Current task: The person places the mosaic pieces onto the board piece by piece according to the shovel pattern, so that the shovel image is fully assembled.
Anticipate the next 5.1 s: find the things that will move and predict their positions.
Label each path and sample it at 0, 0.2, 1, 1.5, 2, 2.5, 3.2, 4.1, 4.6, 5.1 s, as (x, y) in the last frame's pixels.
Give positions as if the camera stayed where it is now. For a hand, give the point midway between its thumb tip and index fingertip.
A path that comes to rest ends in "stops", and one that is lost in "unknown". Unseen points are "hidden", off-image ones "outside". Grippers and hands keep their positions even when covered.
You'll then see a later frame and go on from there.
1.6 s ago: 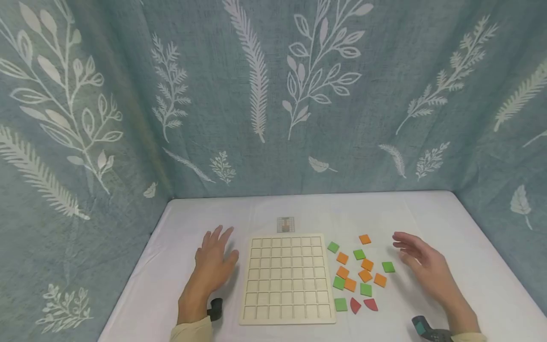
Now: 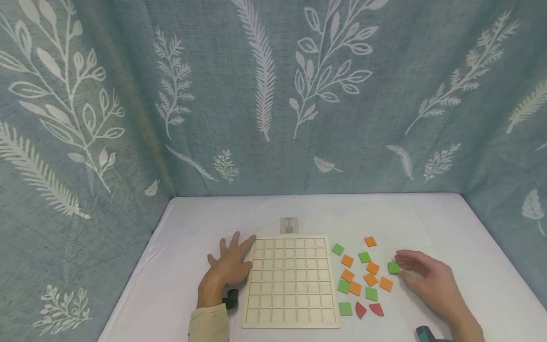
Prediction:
green square tile: (394, 268) (392, 259) (321, 223) (294, 226) (284, 237) (281, 242) stops
right hand: (381, 260) (379, 251) (313, 218) (286, 220) (276, 231) (272, 236) (271, 236) (322, 242) (363, 270) (372, 294)

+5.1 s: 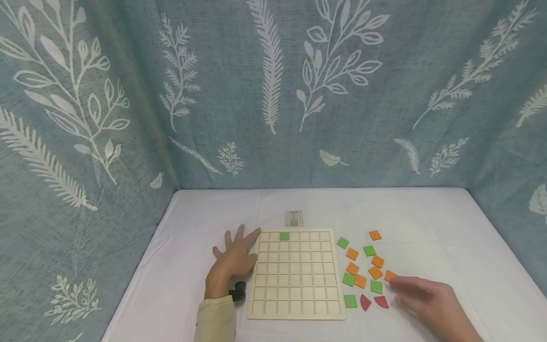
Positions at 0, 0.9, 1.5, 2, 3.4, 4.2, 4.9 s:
green square tile: (376, 287) (376, 287) (376, 287) (379, 284) (335, 226) (304, 223) (295, 234)
right hand: (376, 287) (364, 283) (363, 283) (367, 280) (326, 224) (295, 220) (285, 229)

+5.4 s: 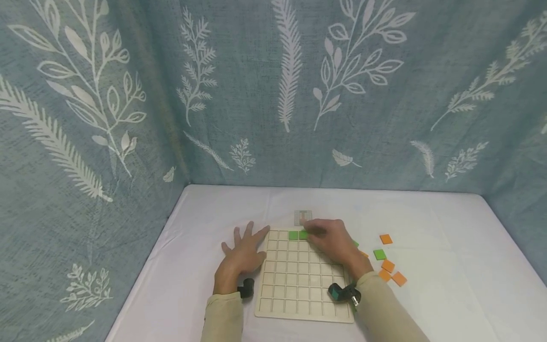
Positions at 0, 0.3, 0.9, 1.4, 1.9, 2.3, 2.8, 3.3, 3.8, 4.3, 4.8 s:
orange square tile: (399, 278) (399, 278) (399, 278) (399, 278) (399, 278) (399, 278) (400, 281) (400, 280) (403, 273) (378, 249) (343, 237)
right hand: (293, 229) (293, 229) (324, 239) (361, 254) (377, 264) (381, 270) (386, 274) (387, 274) (389, 267) (367, 244) (334, 232)

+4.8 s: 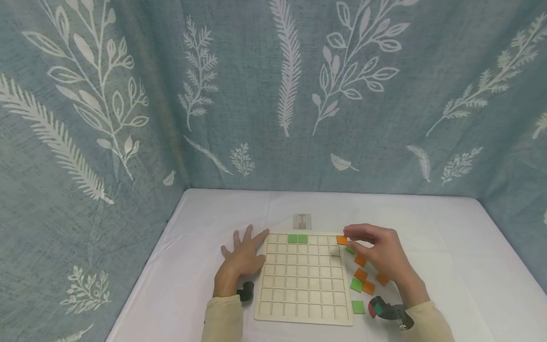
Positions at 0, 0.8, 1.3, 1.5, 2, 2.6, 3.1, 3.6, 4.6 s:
orange square tile: (342, 240) (311, 243) (305, 247) stops
right hand: (332, 236) (301, 238) (294, 243) (293, 243) (292, 244) (292, 243) (304, 242) (337, 248) (368, 261)

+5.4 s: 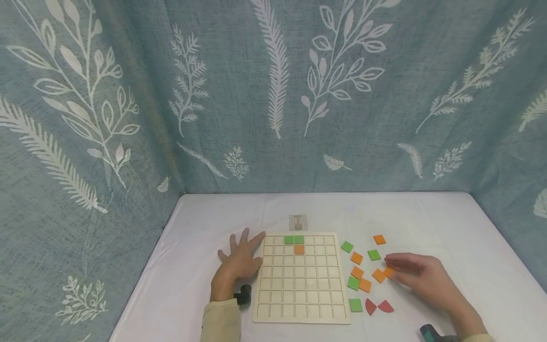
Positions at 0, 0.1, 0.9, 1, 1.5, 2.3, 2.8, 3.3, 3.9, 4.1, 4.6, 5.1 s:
orange square tile: (389, 272) (388, 272) (391, 276) (392, 277) (391, 276) (375, 257) (348, 247) (325, 241) (306, 250) (303, 253) (301, 259) (300, 260)
right hand: (371, 264) (370, 264) (377, 270) (377, 270) (377, 270) (364, 253) (338, 243) (315, 238) (297, 245) (293, 248) (289, 254) (288, 255)

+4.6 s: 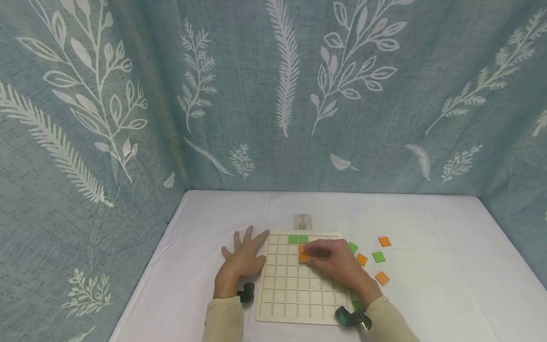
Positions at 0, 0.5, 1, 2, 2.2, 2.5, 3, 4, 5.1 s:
orange square tile: (382, 278) (382, 278) (382, 278) (382, 278) (382, 278) (382, 278) (385, 281) (386, 280) (353, 265)
right hand: (293, 254) (292, 255) (292, 253) (347, 262) (357, 265) (361, 268) (371, 274) (373, 275) (341, 260)

